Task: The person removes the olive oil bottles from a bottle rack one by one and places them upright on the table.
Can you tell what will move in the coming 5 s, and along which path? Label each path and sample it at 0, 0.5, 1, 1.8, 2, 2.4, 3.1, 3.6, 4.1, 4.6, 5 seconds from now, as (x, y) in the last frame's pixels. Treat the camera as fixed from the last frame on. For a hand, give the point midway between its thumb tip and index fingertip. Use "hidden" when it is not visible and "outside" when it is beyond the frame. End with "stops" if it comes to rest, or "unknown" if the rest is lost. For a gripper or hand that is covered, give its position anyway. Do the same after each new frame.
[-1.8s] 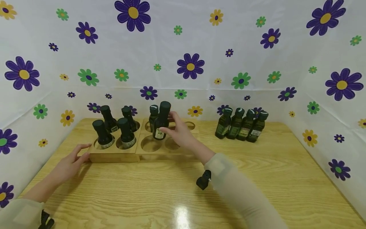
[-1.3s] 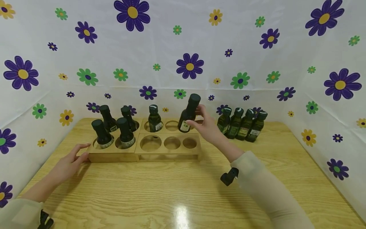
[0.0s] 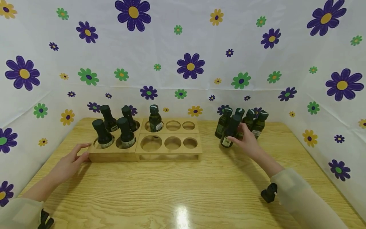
right hand: (232, 130) (228, 132) (227, 131) (228, 135) (219, 135) (200, 130) (169, 120) (157, 117) (157, 117) (158, 117) (157, 114)

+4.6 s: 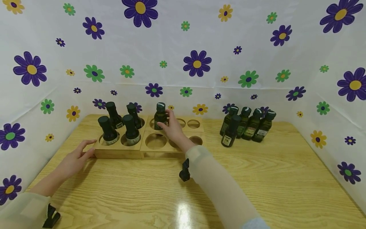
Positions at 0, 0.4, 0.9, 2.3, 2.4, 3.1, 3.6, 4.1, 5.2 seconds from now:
olive oil bottle with green label and white-striped cap: (161, 117) (159, 115) (165, 110) (235, 130) (238, 134) (249, 136) (246, 135) (245, 134) (244, 133)
right hand: (163, 115) (162, 112) (168, 107) (238, 129) (241, 130) (251, 132) (249, 130) (247, 129) (253, 132)

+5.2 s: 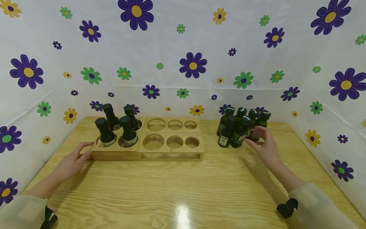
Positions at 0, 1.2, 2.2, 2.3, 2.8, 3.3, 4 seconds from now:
right hand: (248, 132) (179, 126) (135, 130) (134, 130) (133, 132) stops

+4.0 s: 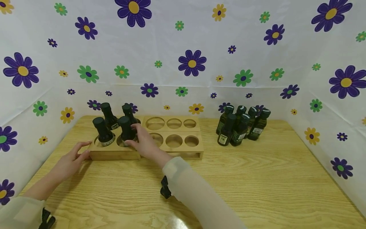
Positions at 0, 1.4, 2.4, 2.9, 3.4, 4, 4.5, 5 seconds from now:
dark round olive oil bottle with wide cream label: (127, 132) (150, 126) (223, 137) (249, 138) (257, 135) (255, 134) stops
right hand: (131, 133) (153, 126) (224, 137) (249, 138) (257, 135) (256, 132) stops

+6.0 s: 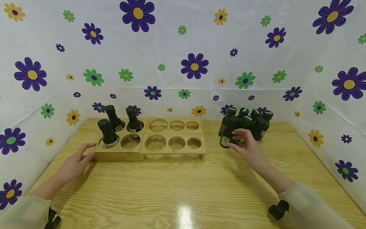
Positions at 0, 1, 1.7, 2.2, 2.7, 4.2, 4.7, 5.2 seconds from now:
dark round olive oil bottle with white label: (133, 120) (133, 120) (133, 120) (134, 120) (134, 120) (134, 119) (137, 111) (150, 112)
right hand: (231, 137) (165, 123) (141, 120) (138, 121) (138, 122) (137, 118) (141, 111) (153, 112)

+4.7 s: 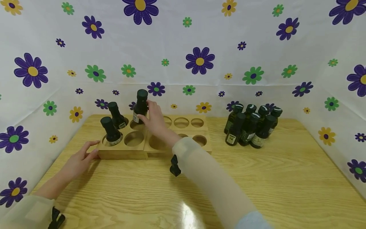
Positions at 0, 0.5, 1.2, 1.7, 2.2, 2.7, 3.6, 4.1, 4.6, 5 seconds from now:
dark round olive oil bottle with white label: (140, 108) (154, 110) (192, 117) (231, 125) (263, 138) (279, 142) (278, 136) stops
right hand: (144, 108) (157, 110) (192, 118) (230, 128) (261, 139) (277, 142) (277, 134) (275, 132) (279, 134) (273, 139)

